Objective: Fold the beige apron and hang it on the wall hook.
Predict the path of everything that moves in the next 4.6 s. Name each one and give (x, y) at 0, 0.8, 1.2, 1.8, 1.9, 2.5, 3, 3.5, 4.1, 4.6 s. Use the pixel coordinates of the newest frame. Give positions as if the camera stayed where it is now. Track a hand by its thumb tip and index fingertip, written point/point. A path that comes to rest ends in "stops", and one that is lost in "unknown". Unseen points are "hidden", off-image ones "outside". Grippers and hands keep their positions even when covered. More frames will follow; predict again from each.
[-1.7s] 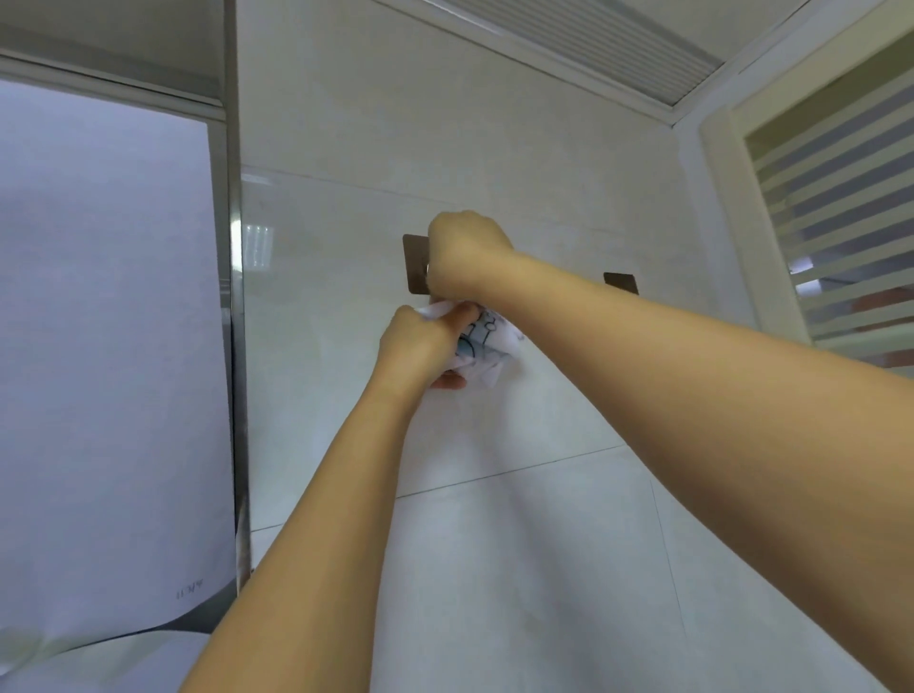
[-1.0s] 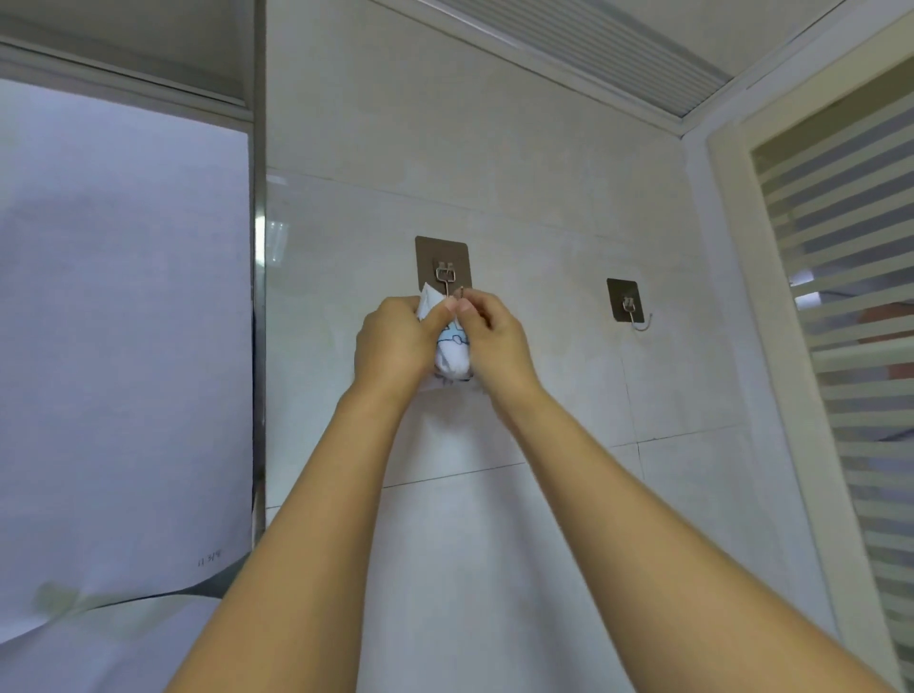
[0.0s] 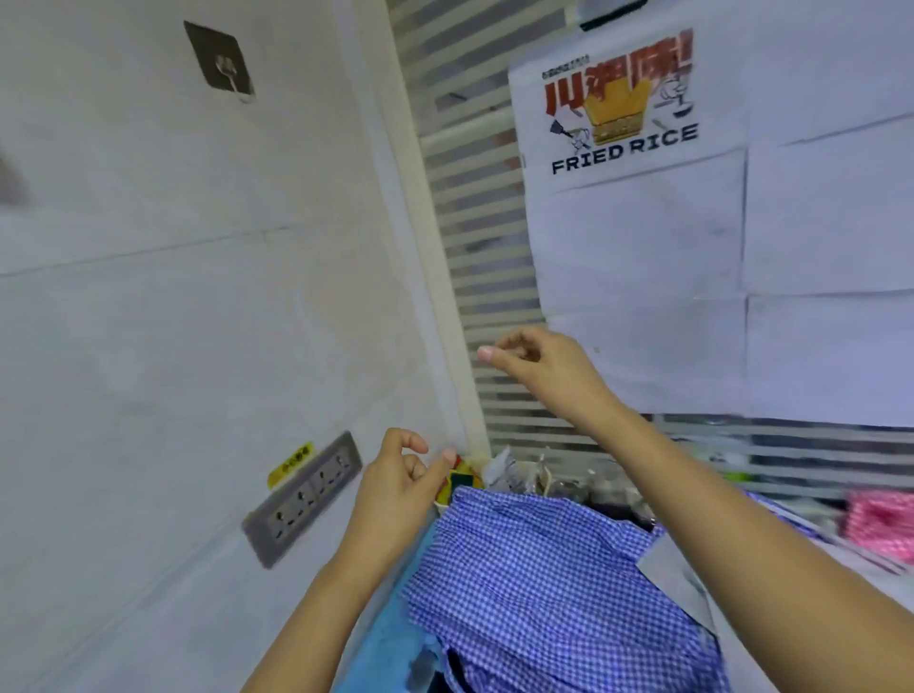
beige apron with utensil print: (700, 600) outside outside outside outside outside hidden hidden outside outside
left hand: (450, 447)/(431, 451) outside outside outside outside outside outside outside outside outside
right hand: (477, 348)/(493, 357) outside outside outside outside outside unknown

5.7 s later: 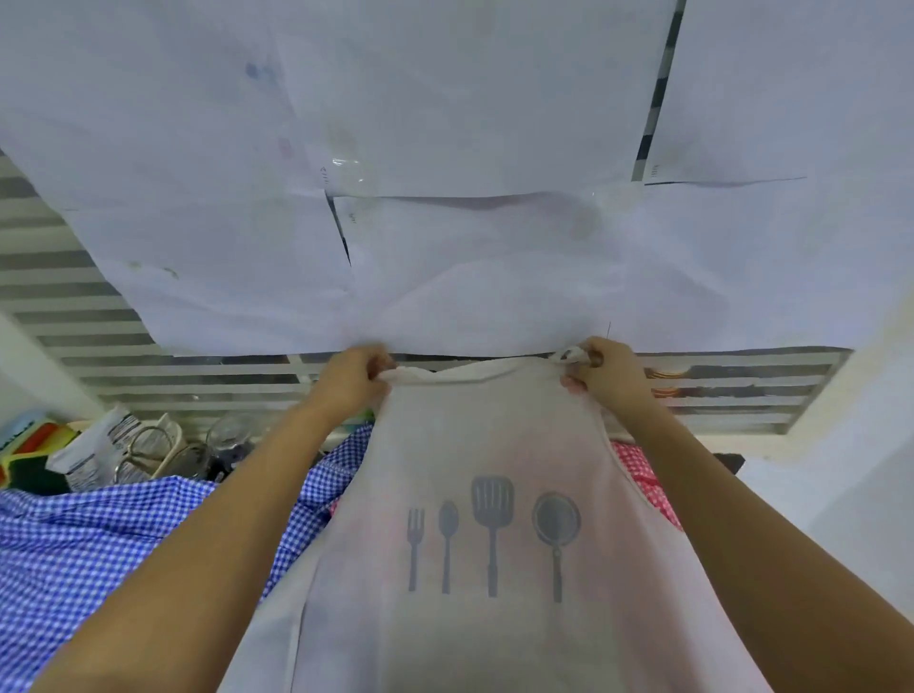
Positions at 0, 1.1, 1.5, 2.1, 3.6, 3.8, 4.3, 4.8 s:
beige apron with utensil print: (493, 572) (479, 659) (495, 676) (499, 676) outside outside outside outside
left hand: (385, 388)/(390, 376) (257, 593)/(206, 574) outside/(449, 646) outside/(455, 645) outside outside outside outside
right hand: (576, 371)/(572, 372) (595, 616)/(621, 558) (665, 655)/(661, 630) outside outside outside outside unknown

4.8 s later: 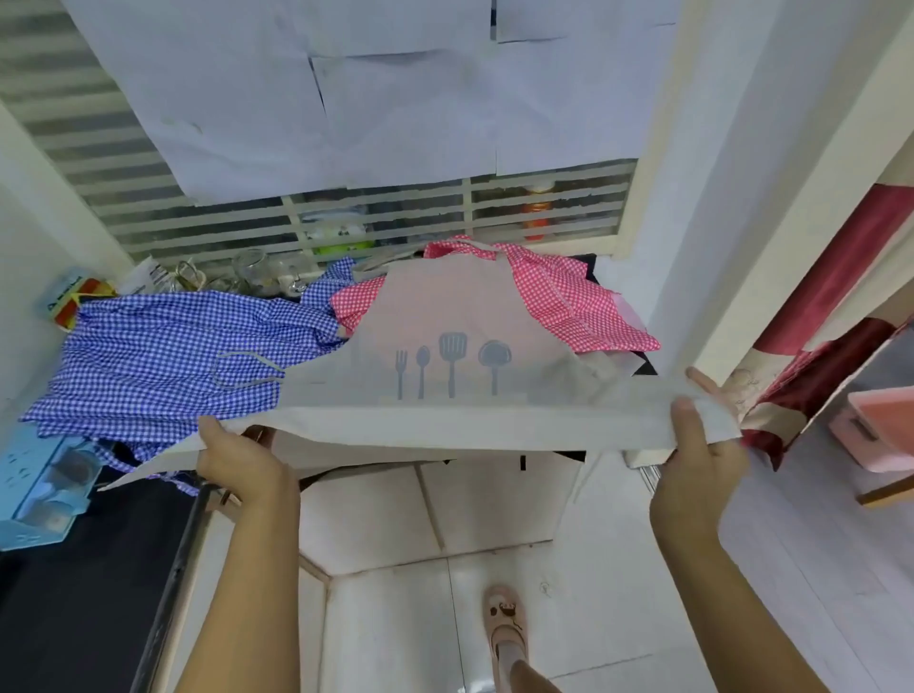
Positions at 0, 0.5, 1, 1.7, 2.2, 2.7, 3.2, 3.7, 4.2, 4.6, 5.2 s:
beige apron with utensil print: (457, 393) (466, 339) (461, 334) (440, 338) (418, 345) (425, 346) (428, 349) (436, 352) stops
left hand: (216, 415)/(229, 410) (306, 286)/(319, 286) (419, 256)/(391, 266) (430, 331)/(412, 304) (432, 428)/(402, 356) (414, 418)/(385, 362) (410, 422)/(383, 371) (408, 421)/(379, 374) (402, 385)/(382, 379) (394, 371)/(356, 333) (389, 382)/(357, 336)
right hand: (680, 400)/(683, 377) (605, 263)/(612, 292) (545, 266)/(560, 251) (545, 374)/(553, 364) (546, 392)/(541, 375) (605, 357)/(610, 377) (585, 387)/(591, 366) (610, 370)/(609, 383) (597, 359)/(619, 365) (509, 288)/(504, 276) (466, 280)/(471, 278)

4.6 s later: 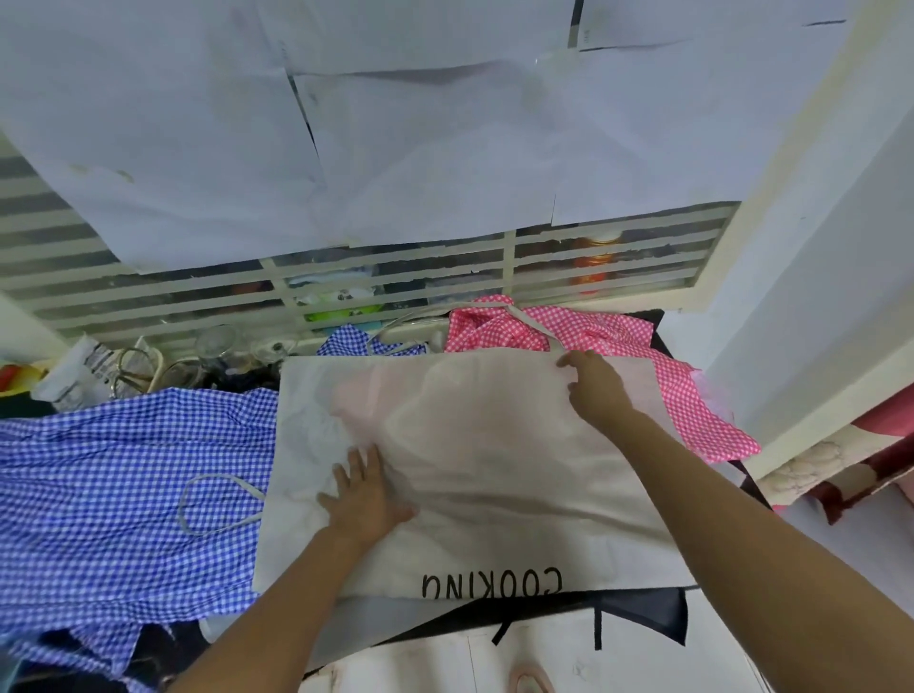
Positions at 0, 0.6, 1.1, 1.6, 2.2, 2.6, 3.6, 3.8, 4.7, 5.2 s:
beige apron with utensil print: (468, 474) (474, 477) (469, 474) (486, 471) (464, 478) (450, 553) (456, 526) (456, 528) (454, 519) (451, 527)
left hand: (419, 503)/(366, 442) (413, 512)/(367, 443) (404, 546)/(381, 472) (394, 590)/(409, 525) (323, 575)/(337, 528) (247, 560)/(249, 556) (271, 497)/(271, 469) (407, 531)/(404, 489) (458, 532)/(396, 464) (478, 543)/(448, 481)
right hand: (574, 387)/(564, 365) (511, 367)/(518, 365) (503, 400)/(497, 377) (542, 628)/(515, 583) (614, 609)/(568, 566) (630, 566)/(626, 579) (595, 441)/(595, 442) (589, 442)/(594, 453) (578, 509)/(594, 534) (582, 529)/(581, 525)

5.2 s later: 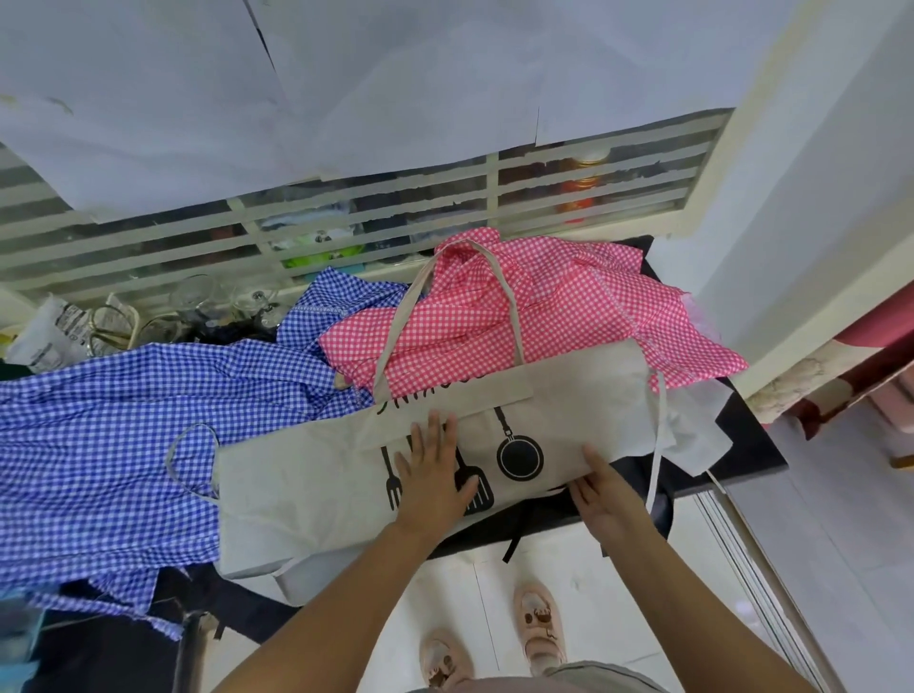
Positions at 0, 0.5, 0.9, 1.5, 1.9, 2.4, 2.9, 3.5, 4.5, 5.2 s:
beige apron with utensil print: (450, 457) (487, 449) (487, 445) (389, 498) (382, 518) (385, 523) (384, 489) (390, 494) (409, 481) (440, 455)
left hand: (477, 471)/(444, 414) (542, 479)/(518, 391) (510, 440)/(473, 370) (292, 513)/(291, 524) (282, 528)/(289, 535) (280, 533)/(285, 533) (272, 531)/(280, 538) (371, 436)/(360, 416) (433, 380)/(428, 381) (350, 520)/(345, 531)
right hand: (577, 449)/(575, 447) (623, 407)/(638, 389) (568, 391)/(566, 387) (378, 578)/(326, 567) (453, 443)/(429, 426) (431, 448)/(421, 460) (420, 387)/(409, 386) (489, 509)/(487, 442) (448, 433)/(470, 417) (494, 399)/(495, 389)

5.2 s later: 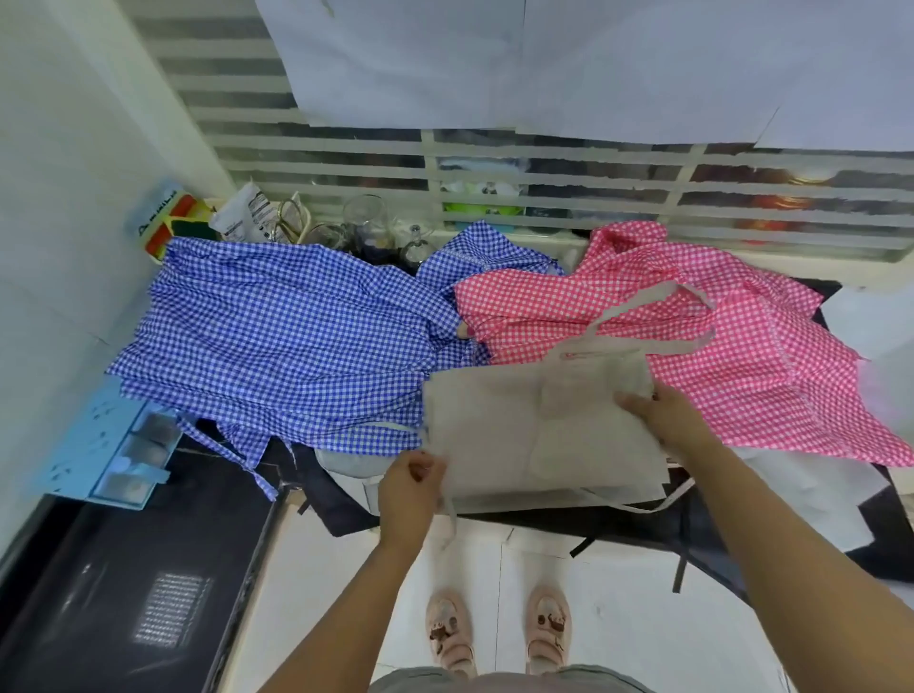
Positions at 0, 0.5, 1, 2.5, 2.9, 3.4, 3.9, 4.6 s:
beige apron with utensil print: (543, 432) (596, 432) (604, 432) (603, 428) (608, 432) (600, 437) (594, 438) (596, 430)
left hand: (443, 458)/(436, 467) (506, 458)/(483, 441) (495, 436)/(475, 397) (436, 389)/(449, 405) (493, 383)/(500, 393) (501, 440)/(523, 413) (505, 428)/(487, 434) (553, 440)/(552, 421)
right hand: (614, 398)/(615, 388) (582, 464)/(588, 436) (547, 461)/(540, 435) (480, 466)/(502, 391) (476, 414)/(480, 422) (529, 370)/(532, 379) (625, 393)/(618, 381) (565, 428)/(562, 430)

